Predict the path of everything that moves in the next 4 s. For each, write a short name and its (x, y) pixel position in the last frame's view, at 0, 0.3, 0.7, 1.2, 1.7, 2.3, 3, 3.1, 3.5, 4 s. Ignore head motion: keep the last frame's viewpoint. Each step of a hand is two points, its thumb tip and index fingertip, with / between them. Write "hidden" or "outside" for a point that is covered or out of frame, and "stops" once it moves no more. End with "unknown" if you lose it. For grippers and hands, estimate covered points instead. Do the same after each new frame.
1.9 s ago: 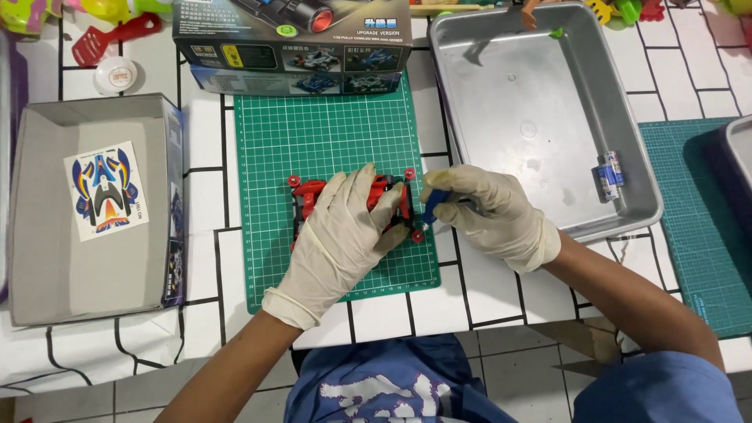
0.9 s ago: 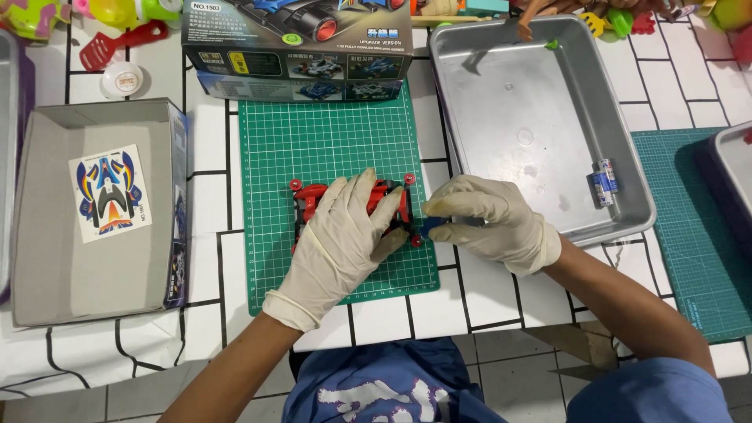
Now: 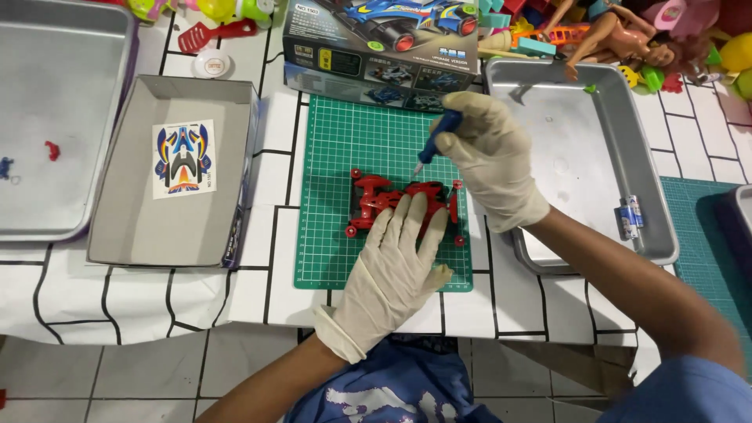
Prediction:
blue-handled screwdriver: (436, 140) (371, 131) (365, 131) (359, 136) (363, 134) (367, 129) (359, 137) (358, 135) (349, 194) (353, 191)
left hand: (449, 265)/(445, 207) (447, 265)/(442, 211) (451, 262)/(439, 210) (452, 260)/(439, 208) (454, 263)/(440, 208) (452, 265)/(442, 210) (454, 265)/(442, 210) (453, 264)/(442, 211) (443, 260)/(436, 228) (446, 259)/(436, 229)
right hand: (433, 129)/(445, 95) (373, 125)/(375, 92) (375, 132)/(372, 101) (370, 137)/(363, 106) (372, 135)/(368, 104) (374, 129)/(370, 95) (363, 136)/(356, 107) (364, 136)/(356, 107) (363, 191)/(344, 168) (368, 187)/(350, 163)

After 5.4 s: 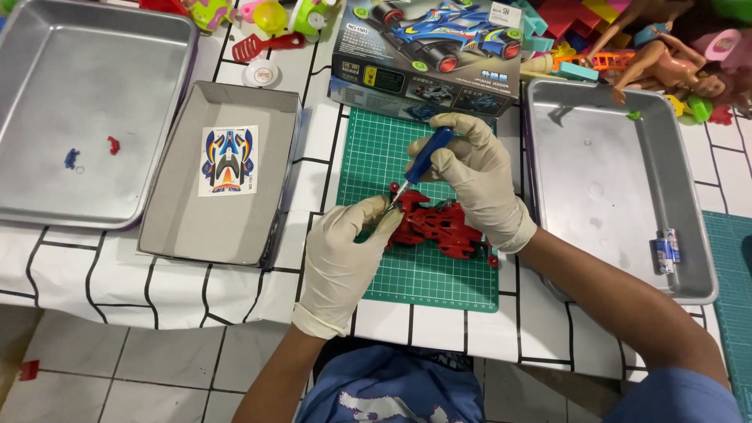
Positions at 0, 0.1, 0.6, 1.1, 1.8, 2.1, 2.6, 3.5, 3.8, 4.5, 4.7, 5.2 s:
blue-handled screwdriver: (424, 159) (424, 161) (423, 162) (581, 140) (580, 205) stops
left hand: (398, 216)/(383, 203) (393, 215)/(383, 204) (386, 214)/(385, 208) (376, 220)/(377, 228) (410, 243)/(410, 242) (397, 242)/(396, 243) (391, 241)/(398, 244) (388, 217)/(393, 201) (393, 216)/(396, 197) (394, 258)/(389, 243) stops
right hand: (430, 148)/(433, 121) (427, 150)/(430, 123) (426, 151)/(429, 122) (568, 124)/(575, 108) (449, 230)/(441, 215) (403, 241)/(396, 227) (397, 237)/(397, 226) (391, 215)/(393, 211) (399, 212)/(398, 211) (411, 221)/(398, 220) (400, 230)/(393, 227) (397, 240)/(389, 231)

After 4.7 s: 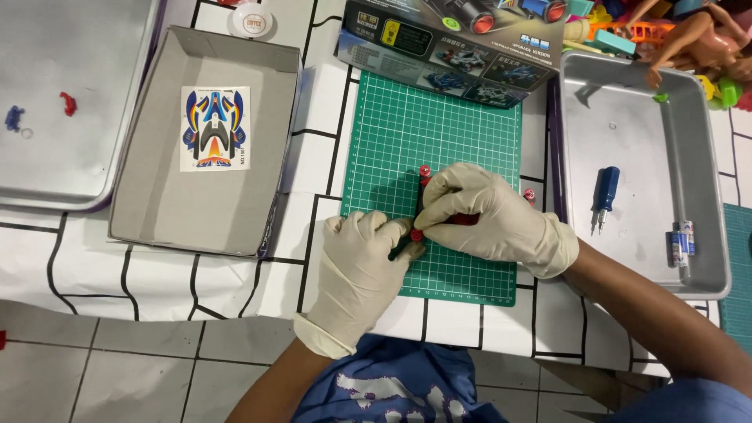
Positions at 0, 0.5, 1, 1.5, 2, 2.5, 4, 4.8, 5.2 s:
blue-handled screwdriver: (605, 195) (605, 195) (605, 195) (605, 195) (605, 195) hidden (440, 190) (437, 211) (437, 211)
left hand: (414, 250)/(408, 234) (413, 248)/(404, 238) (414, 244)/(402, 240) (411, 246)/(400, 245) (410, 247)/(403, 241) (406, 242)/(410, 230) (456, 181)/(426, 171) (460, 198)/(441, 170) (458, 198)/(439, 172)
right hand: (424, 224)/(417, 221) (416, 233)/(409, 223) (422, 229)/(417, 230) (419, 234)/(417, 227) (421, 231)/(424, 229) (589, 173)/(592, 170) (443, 196)/(436, 155) (435, 222)/(430, 186) (438, 219)/(430, 187)

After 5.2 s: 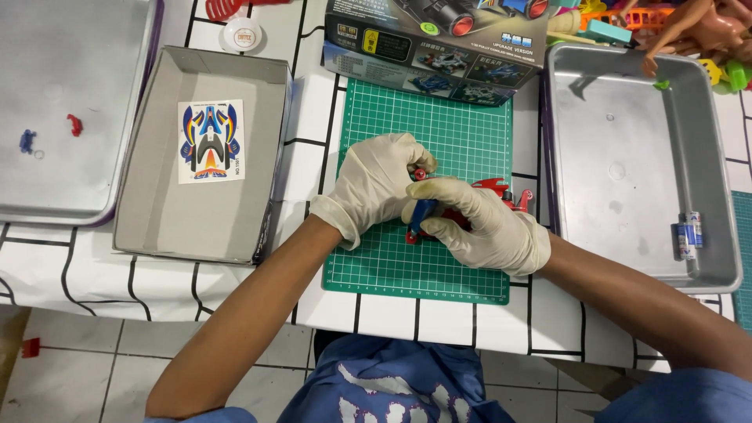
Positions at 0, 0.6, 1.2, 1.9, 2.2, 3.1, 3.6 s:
blue-handled screwdriver: (419, 214) (420, 232) (426, 230) (478, 189) (585, 153) (639, 187) hidden
red toy race car: (464, 211) (466, 212) (466, 212) (475, 216) (484, 218) (498, 229) (490, 230)
left hand: (444, 200)/(427, 175) (449, 185)/(432, 173) (446, 186)/(430, 173) (458, 185)/(437, 178) (464, 172)/(448, 169) (520, 271)/(514, 214) (509, 281)/(508, 172)
right hand: (421, 222)/(411, 191) (424, 224)/(412, 213) (419, 234)/(410, 208) (462, 185)/(468, 154) (580, 152)/(592, 135) (550, 218)/(564, 185) (556, 218)/(573, 189)

